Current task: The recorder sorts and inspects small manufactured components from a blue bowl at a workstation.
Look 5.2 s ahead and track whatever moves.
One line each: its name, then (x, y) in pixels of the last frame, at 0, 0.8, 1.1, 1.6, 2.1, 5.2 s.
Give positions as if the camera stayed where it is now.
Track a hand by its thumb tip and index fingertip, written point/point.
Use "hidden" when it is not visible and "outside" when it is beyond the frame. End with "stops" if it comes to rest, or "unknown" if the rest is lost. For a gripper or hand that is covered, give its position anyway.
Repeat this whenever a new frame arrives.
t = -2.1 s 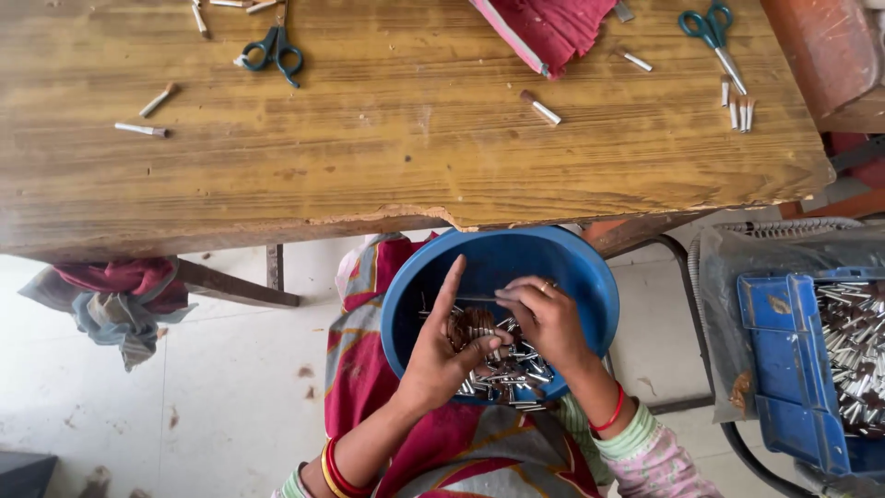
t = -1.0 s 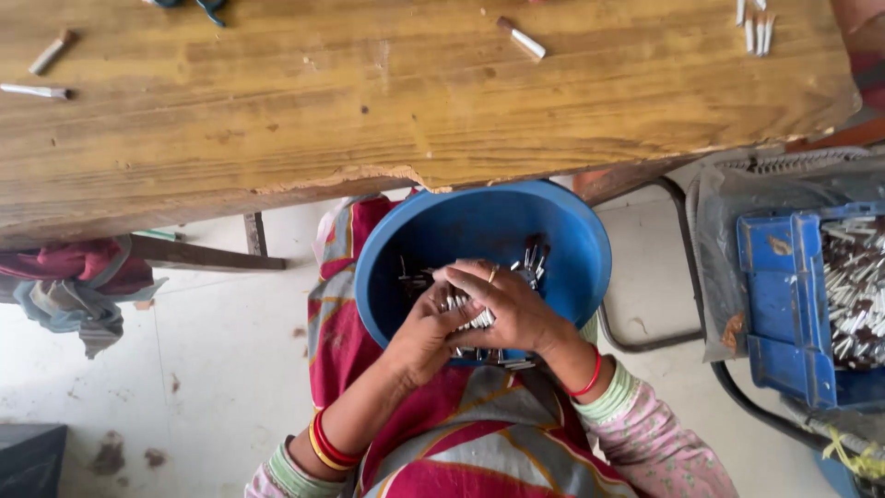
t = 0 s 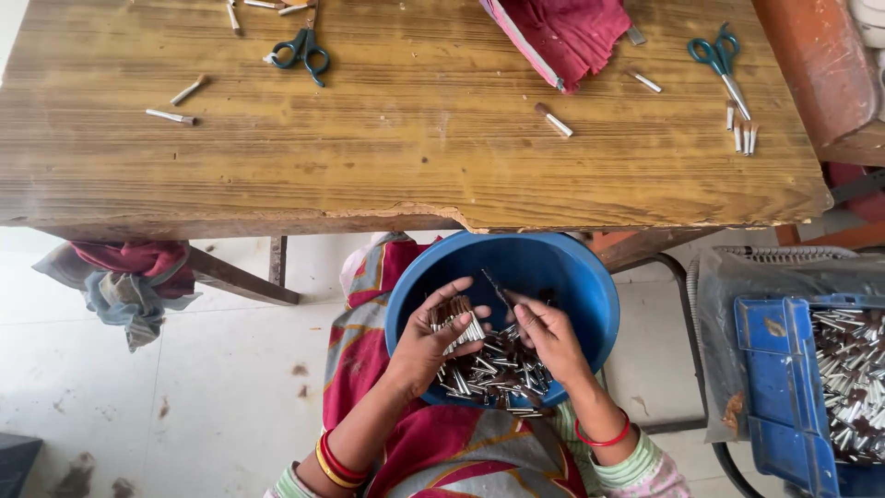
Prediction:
bunch of small metal brush heads: (458, 322) (471, 331) (476, 328) (473, 323) (467, 320) hidden
thin metal tool: (499, 290) (498, 313) (502, 296) (498, 311) (506, 319) hidden
left hand: (470, 317)/(467, 282) (492, 337)/(454, 261) (498, 339)/(460, 259) (496, 336)/(478, 273) (495, 333)/(462, 254) (462, 317)/(467, 306)
right hand: (512, 318)/(502, 303) (507, 309)/(501, 305) (505, 305)/(496, 300) (505, 305)/(500, 302) (514, 307)/(509, 304) (466, 322)/(463, 299)

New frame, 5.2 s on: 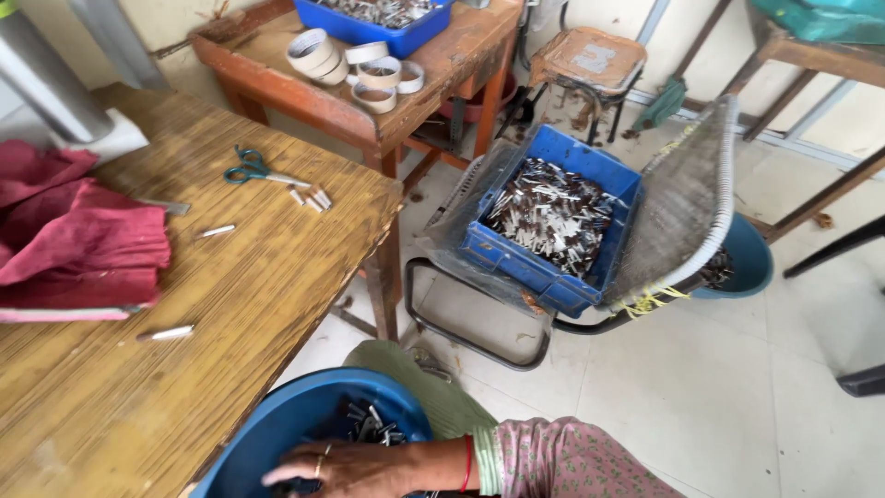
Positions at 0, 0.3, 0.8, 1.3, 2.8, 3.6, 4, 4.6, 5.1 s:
bunch of small metal brush heads: hidden (329, 488) outside outside (328, 494) outside hidden hidden hidden
bunch of small metal brush heads: hidden hidden hidden hidden hidden hidden outside (343, 489) outside
left hand: (344, 482)/(340, 466) (347, 493)/(319, 478) (331, 486)/(324, 467) (350, 491)/(290, 470) outside/(302, 453) outside/(291, 454) outside/(351, 482) (352, 486)/(353, 475) (343, 495)/(281, 469)
right hand: outside outside outside outside (334, 480)/(317, 472) (323, 491)/(309, 488) (426, 351)/(422, 346) outside/(282, 493) outside

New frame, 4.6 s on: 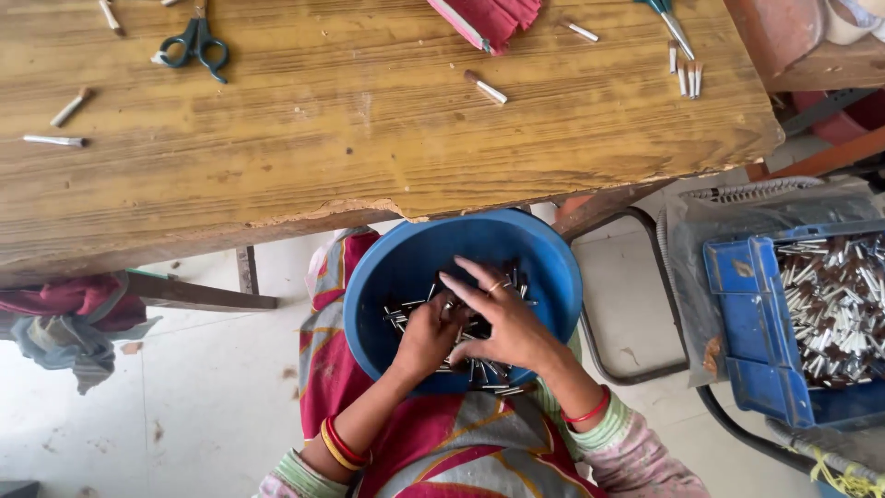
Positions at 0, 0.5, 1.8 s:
left hand: (462, 318)/(468, 312) (457, 318)/(436, 257) (467, 339)/(461, 281)
right hand: (454, 356)/(448, 278) (446, 322)/(438, 292) (440, 353)/(444, 306)

